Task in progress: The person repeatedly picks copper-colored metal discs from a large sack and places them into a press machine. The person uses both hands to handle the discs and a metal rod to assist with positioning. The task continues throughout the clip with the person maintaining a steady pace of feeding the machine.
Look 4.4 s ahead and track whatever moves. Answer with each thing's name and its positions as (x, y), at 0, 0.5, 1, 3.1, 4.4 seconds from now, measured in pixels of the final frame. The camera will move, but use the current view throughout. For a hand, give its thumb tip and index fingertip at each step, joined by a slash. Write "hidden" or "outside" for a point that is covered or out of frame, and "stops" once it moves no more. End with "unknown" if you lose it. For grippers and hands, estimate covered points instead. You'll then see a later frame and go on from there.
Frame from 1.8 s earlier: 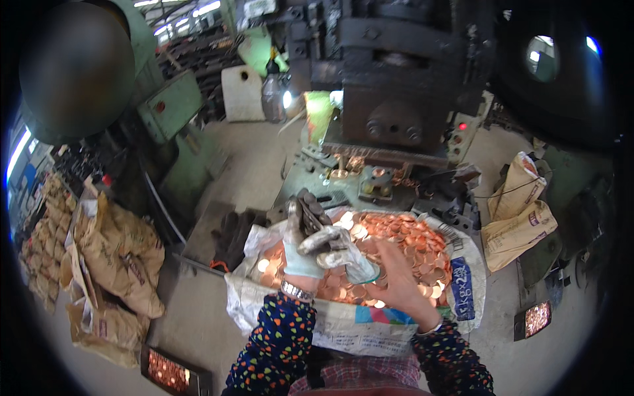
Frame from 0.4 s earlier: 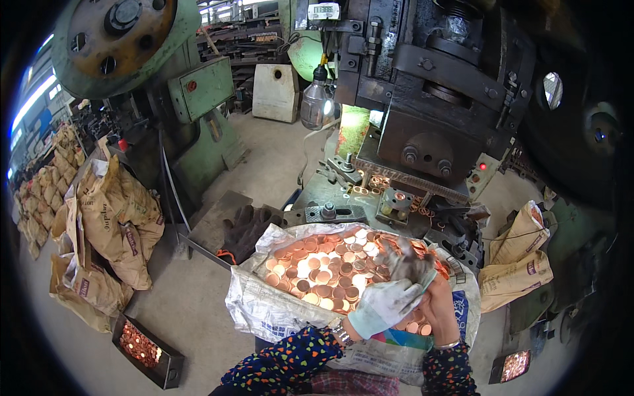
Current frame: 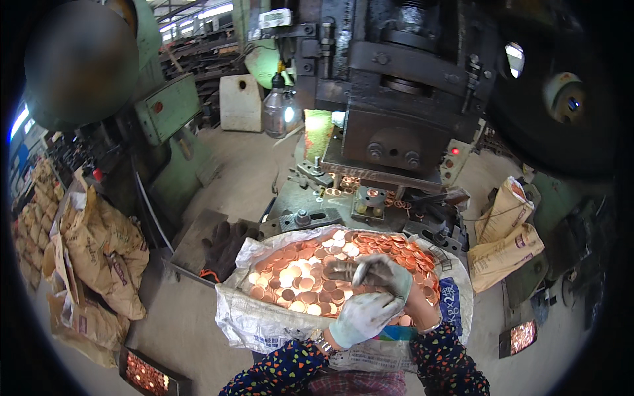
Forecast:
long metal tongs: (428, 198) (428, 198) (428, 198) (424, 202) (383, 256)
left hand: (392, 313)/(400, 301) (389, 319)/(394, 310) (390, 320)/(396, 311) (352, 206)/(349, 204) (333, 263)/(332, 249)
right hand: (379, 271)/(370, 256) (362, 290)/(347, 284) (364, 287)/(352, 277) (435, 215)/(431, 202) (406, 273)/(401, 262)

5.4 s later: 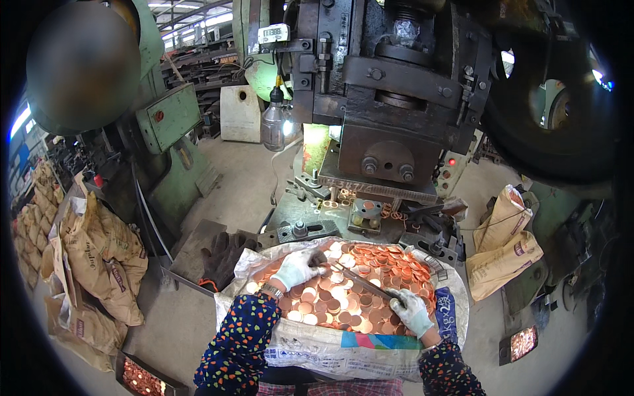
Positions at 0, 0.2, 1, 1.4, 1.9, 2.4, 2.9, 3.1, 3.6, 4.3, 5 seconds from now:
long metal tongs: (369, 284) (366, 283) (411, 234) (409, 218) (401, 227) (393, 227) (377, 281) (371, 278) (371, 280) (403, 262) (414, 214)
copper disc: hidden hidden (330, 233) (344, 213) (357, 209) (369, 205) (369, 205) (369, 205) hidden hidden hidden
left hand: (324, 270)/(320, 261) (321, 263)/(320, 256) (322, 232)/(322, 228) (337, 211)/(336, 209) (365, 209)/(357, 207) (357, 224)/(355, 216) (328, 276)/(329, 263) (325, 275)/(328, 263) (325, 277)/(325, 262) (312, 259)/(312, 250) (352, 212)/(344, 207)
right hand: (392, 301)/(388, 291) (392, 301)/(389, 291) (433, 252)/(431, 238) (424, 228)/(412, 214) (421, 243)/(417, 230) (415, 245)/(411, 232) (394, 298)/(392, 284) (392, 300)/(390, 286) (392, 300)/(390, 287) (417, 277)/(414, 268) (424, 225)/(422, 215)

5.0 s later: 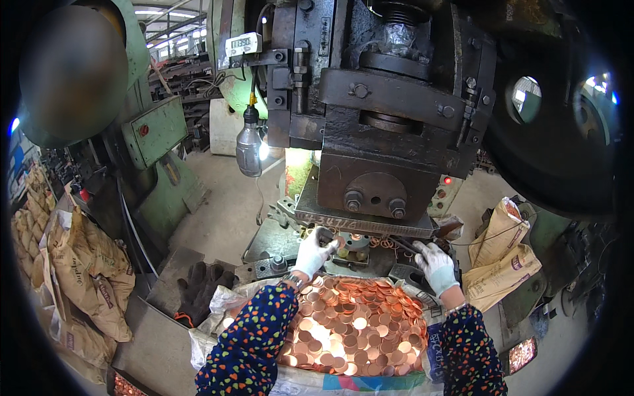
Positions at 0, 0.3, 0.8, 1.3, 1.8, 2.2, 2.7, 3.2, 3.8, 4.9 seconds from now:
long metal tongs: (406, 245) (390, 250) (388, 256) (366, 303) (363, 308) (362, 306) (357, 307) (399, 257) (403, 254) (359, 310)
copper disc: (340, 241) (343, 240) (349, 238) (355, 236) (355, 236) (355, 236) hidden hidden hidden hidden
left hand: (337, 242)/(328, 236) (349, 235)/(336, 233) (354, 236)/(346, 234) (316, 299)/(316, 284) (312, 309)/(313, 295) (320, 305)/(319, 292) (309, 294)/(309, 288) (312, 269)/(310, 261) (346, 235)/(331, 230) (294, 304)/(297, 289)
right hand: (417, 256)/(415, 244) (408, 261)/(405, 249) (407, 272)/(406, 261) (388, 318)/(383, 306) (386, 325)/(385, 314) (385, 323)/(385, 314) (384, 325)/(383, 314) (420, 273)/(419, 263) (416, 266)/(414, 255) (386, 325)/(384, 315)

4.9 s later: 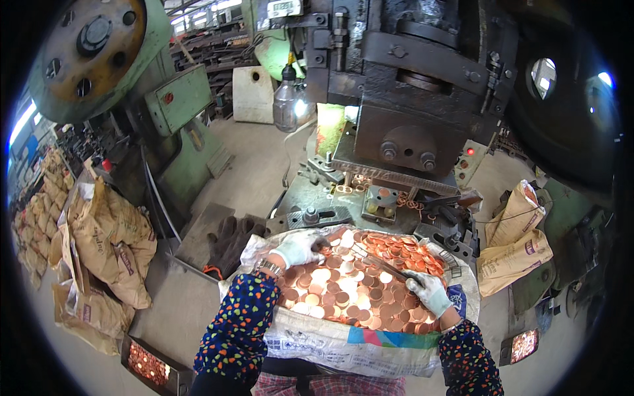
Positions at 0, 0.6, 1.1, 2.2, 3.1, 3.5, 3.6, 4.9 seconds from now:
long metal tongs: (384, 266) (387, 264) (390, 266) (429, 206) (403, 264) (402, 266) (403, 265) (404, 210)
left hand: (322, 258)/(326, 243) (334, 266)/(333, 254) (331, 263)/(336, 251) (336, 277)/(339, 263) (327, 257)/(326, 250) (367, 195)/(361, 190) (374, 191)/(364, 185) (337, 265)/(336, 250)
right hand: (409, 282)/(407, 273) (410, 280)/(409, 271) (408, 282)/(408, 272) (440, 216)/(440, 207) (422, 279)/(420, 270) (420, 281)/(418, 270) (419, 281)/(418, 269) (421, 229)/(422, 221)

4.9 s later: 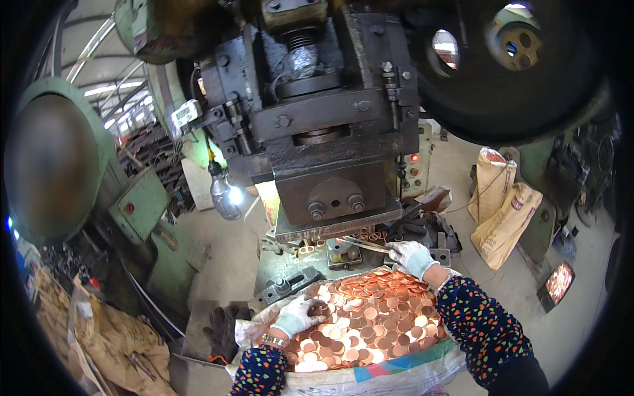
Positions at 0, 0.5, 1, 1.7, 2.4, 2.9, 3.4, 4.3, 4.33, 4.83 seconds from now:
long metal tongs: (367, 246) (366, 249) (370, 280) (372, 295) (374, 298) (382, 240) (381, 239) (380, 272) (378, 273) (361, 301)
copper disc: hidden hidden hidden hidden hidden (318, 259) (337, 242) stops
left hand: (325, 318)/(321, 305) (323, 324)/(322, 311) (324, 315)/(315, 304) (314, 294)/(311, 287) (313, 290)/(309, 285) (316, 259)/(312, 257) (334, 239)/(324, 240) (339, 302)/(337, 291) (338, 307)/(334, 295) (331, 307)/(328, 297)
right hand: (390, 255)/(389, 247) (393, 260)/(391, 252) (392, 288)/(387, 275) (399, 301)/(396, 296) (403, 306)/(398, 300) (405, 244)/(402, 235) (403, 244)/(398, 234) (395, 277)/(391, 265) (394, 283)/(389, 271) (386, 308)/(383, 301)

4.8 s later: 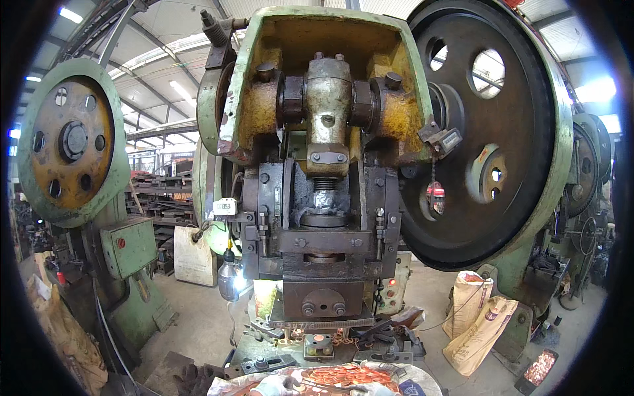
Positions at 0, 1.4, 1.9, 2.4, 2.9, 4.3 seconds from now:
long metal tongs: (329, 387) (355, 347) (363, 334) (352, 347) (336, 365) (325, 383)
copper disc: hidden (289, 365) (304, 344) (311, 341) (319, 338) hidden
left hand: (299, 389)/(298, 383) (286, 368)/(280, 362) (301, 343)/(298, 342) (318, 339)/(311, 339) (303, 373)/(300, 368) (283, 376)/(283, 367)
right hand: (351, 394)/(349, 389) (375, 355)/(374, 349) (370, 338)/(369, 332) (371, 352)/(370, 346) (358, 370)/(355, 366) (345, 391)/(342, 387)

